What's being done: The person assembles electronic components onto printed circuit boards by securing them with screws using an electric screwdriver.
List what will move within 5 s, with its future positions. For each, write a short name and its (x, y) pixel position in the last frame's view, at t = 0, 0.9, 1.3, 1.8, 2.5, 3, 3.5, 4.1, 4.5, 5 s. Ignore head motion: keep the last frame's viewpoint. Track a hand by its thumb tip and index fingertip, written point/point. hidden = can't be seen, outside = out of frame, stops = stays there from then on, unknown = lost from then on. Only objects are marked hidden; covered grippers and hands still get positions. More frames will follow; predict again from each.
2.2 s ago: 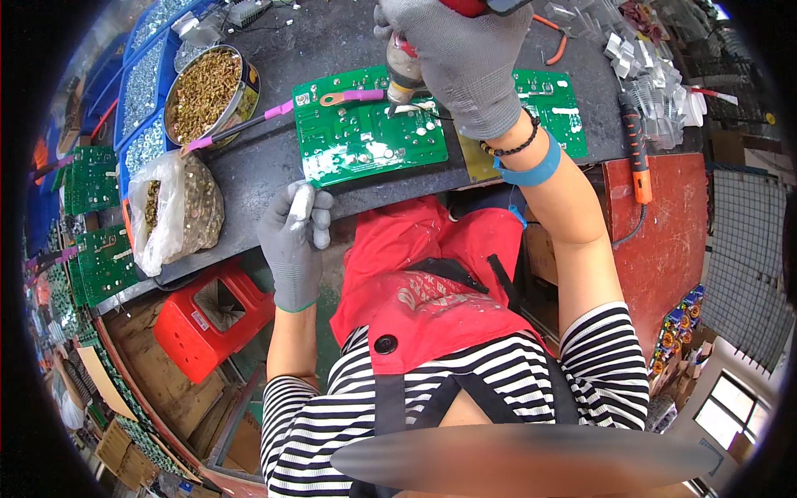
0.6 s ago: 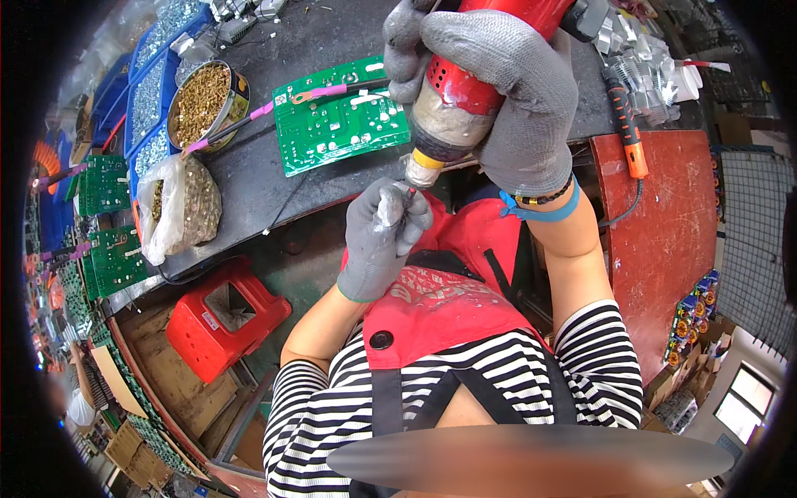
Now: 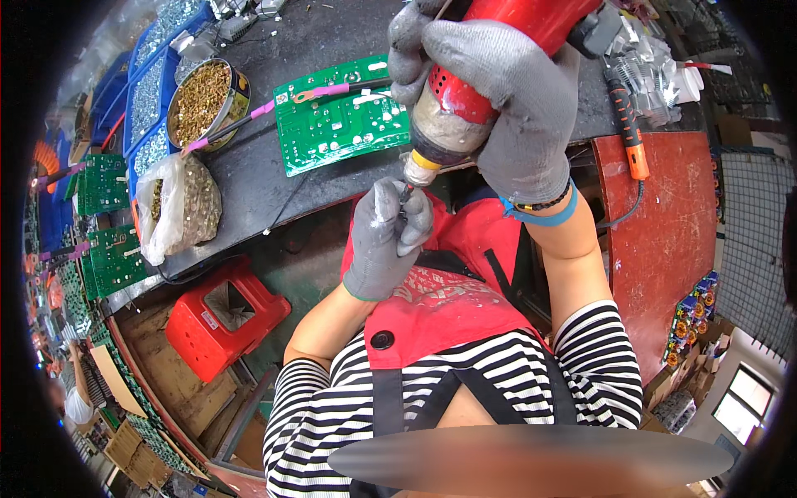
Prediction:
red electric screwdriver: (471, 82) outside outside outside outside (436, 35) (448, 49) (441, 61) (439, 61) outside
left hand: (381, 192)/(415, 206) (303, 197)/(311, 187) (286, 184)/(296, 179) (289, 177)/(297, 170) (283, 197)/(295, 184) (356, 178)/(372, 169) (370, 182)/(384, 187) (374, 176)/(403, 184) (362, 169)/(401, 180) (293, 197)/(308, 185)
right hand: (425, 18)/outside outside outside outside outside outside (401, 1)/outside (381, 3)/outside (412, 7)/outside outside

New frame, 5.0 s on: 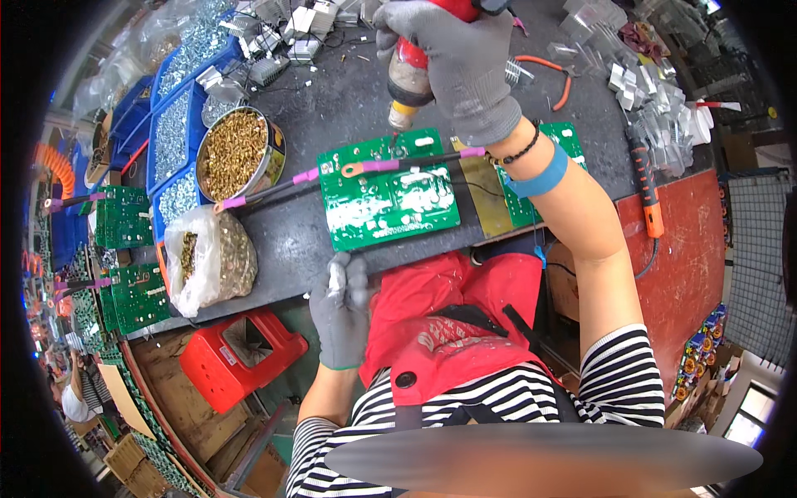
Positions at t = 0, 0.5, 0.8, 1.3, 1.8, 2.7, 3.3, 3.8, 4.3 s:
red electric screwdriver: (418, 50) (401, 60) (393, 56) (380, 55) (496, 64) (630, 235) (627, 231) (644, 178) (639, 127)
left hand: (334, 265)/(346, 251) (329, 256)/(342, 249) (332, 252)/(341, 241) (330, 251)/(340, 240) (362, 270)/(366, 251) (504, 262)/(516, 269) (495, 253)/(512, 271) (485, 254)/(492, 239) (483, 223)/(486, 213)
right hand: outside/(414, 1) (363, 53)/(364, 42) (343, 50)/(356, 42) (325, 72)/(337, 59) (476, 21)/(464, 23) (628, 206)/(620, 172) (627, 188)/(627, 152) (651, 128)/(657, 121) (640, 97)/(645, 100)

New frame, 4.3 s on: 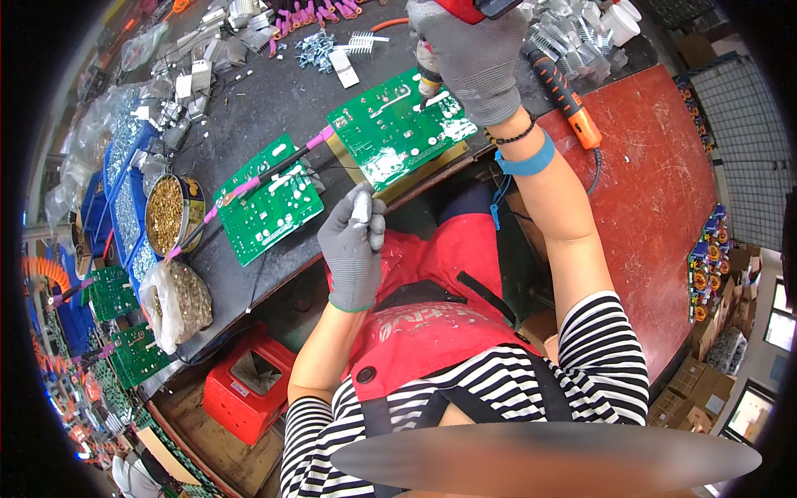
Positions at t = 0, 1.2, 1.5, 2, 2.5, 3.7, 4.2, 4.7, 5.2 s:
red electric screwdriver: (446, 27) (387, 116) (372, 143) (385, 142) (393, 136) (459, 36) (447, 45) (381, 115) (337, 138)
left hand: (362, 198)/(369, 187) (374, 221)/(382, 205) (373, 235)/(381, 245) (378, 233)/(393, 239) (368, 218)/(393, 228) (366, 190)/(376, 191) (364, 196)/(373, 194) (358, 215)/(370, 212) (338, 217)/(362, 230)
right hand: outside (323, 72)/(327, 55) (305, 107)/(306, 75) (329, 104)/(324, 86) (346, 106)/(339, 92) (436, 1)/outside (429, 6)/(441, 5) (329, 28)/(340, 43) (277, 72)/(286, 62)

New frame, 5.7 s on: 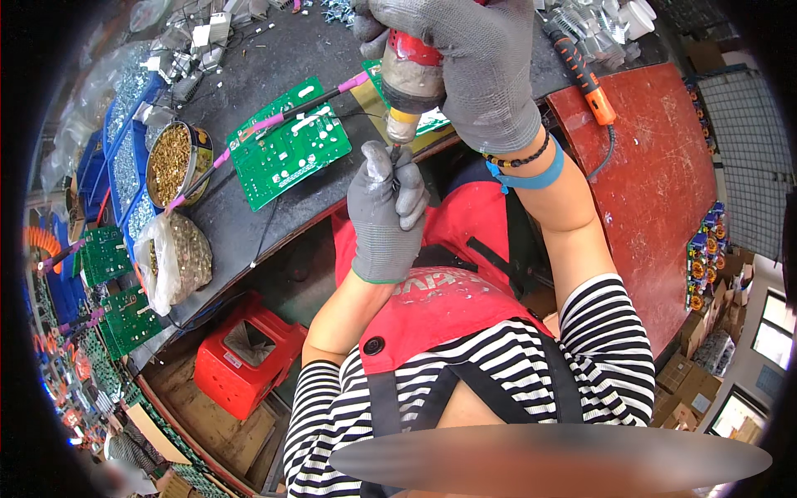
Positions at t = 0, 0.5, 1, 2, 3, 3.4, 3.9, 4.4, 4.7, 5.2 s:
red electric screwdriver: (417, 45) outside outside outside outside outside (486, 35) (462, 57) (472, 54) (476, 16)
left hand: (363, 142)/(396, 165) (379, 161)/(382, 143) (387, 145)/(392, 146) (403, 134)/(399, 138) (390, 135)/(393, 134) (385, 179)/(395, 173) (405, 177)/(407, 158) (416, 164)/(434, 164) (418, 155)/(428, 167) (383, 144)/(402, 142)
right hand: outside outside outside outside outside outside outside (433, 32)/(412, 30) (449, 37)/(429, 30) outside

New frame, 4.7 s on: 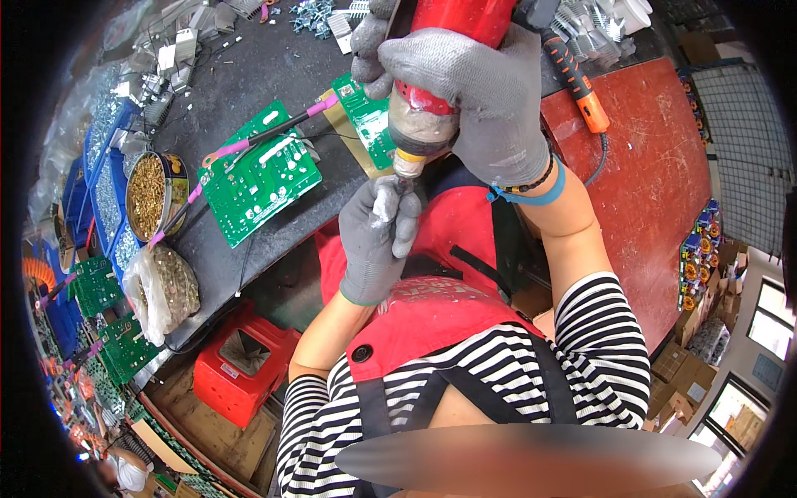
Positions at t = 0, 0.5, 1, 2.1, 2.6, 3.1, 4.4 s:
red electric screwdriver: (432, 90) (439, 35) outside outside outside outside outside
left hand: (386, 189)/(399, 199) (351, 174)/(373, 167) (358, 135)/(358, 130) (343, 161)/(351, 156) (87, 240)/(87, 228) (114, 158)/(99, 154) (139, 160)/(141, 145)
right hand: (403, 70)/(379, 62) outside outside outside outside outside outside

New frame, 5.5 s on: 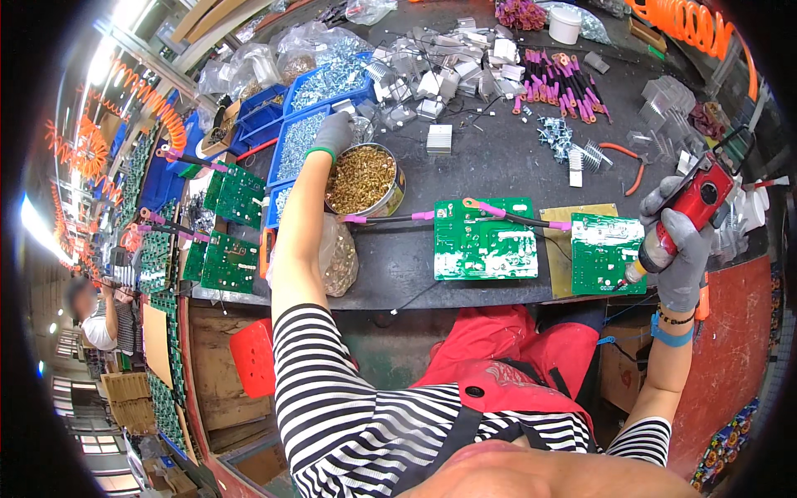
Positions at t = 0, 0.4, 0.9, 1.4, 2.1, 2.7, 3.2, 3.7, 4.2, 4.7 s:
red electric screwdriver: (681, 217) (678, 217) (672, 226) (667, 268) (664, 278) (655, 278) (632, 236) (566, 152) (552, 151) (550, 155)
left hand: (351, 125)/(351, 122) (343, 126)/(342, 120) (354, 136)/(363, 127) (537, 282)/(549, 271) (566, 317)/(572, 320) (561, 307)/(569, 308) (526, 301)/(522, 301) (510, 241)/(498, 231) stops
right hand: (670, 215)/(667, 183) (667, 215)/(663, 184) (663, 219)/(653, 191) (673, 232)/(667, 206) (674, 236)/(667, 233) (662, 254)/(653, 228) (633, 200)/(628, 182) (551, 119)/(562, 107) (538, 121)/(545, 114) (527, 134)/(540, 130)

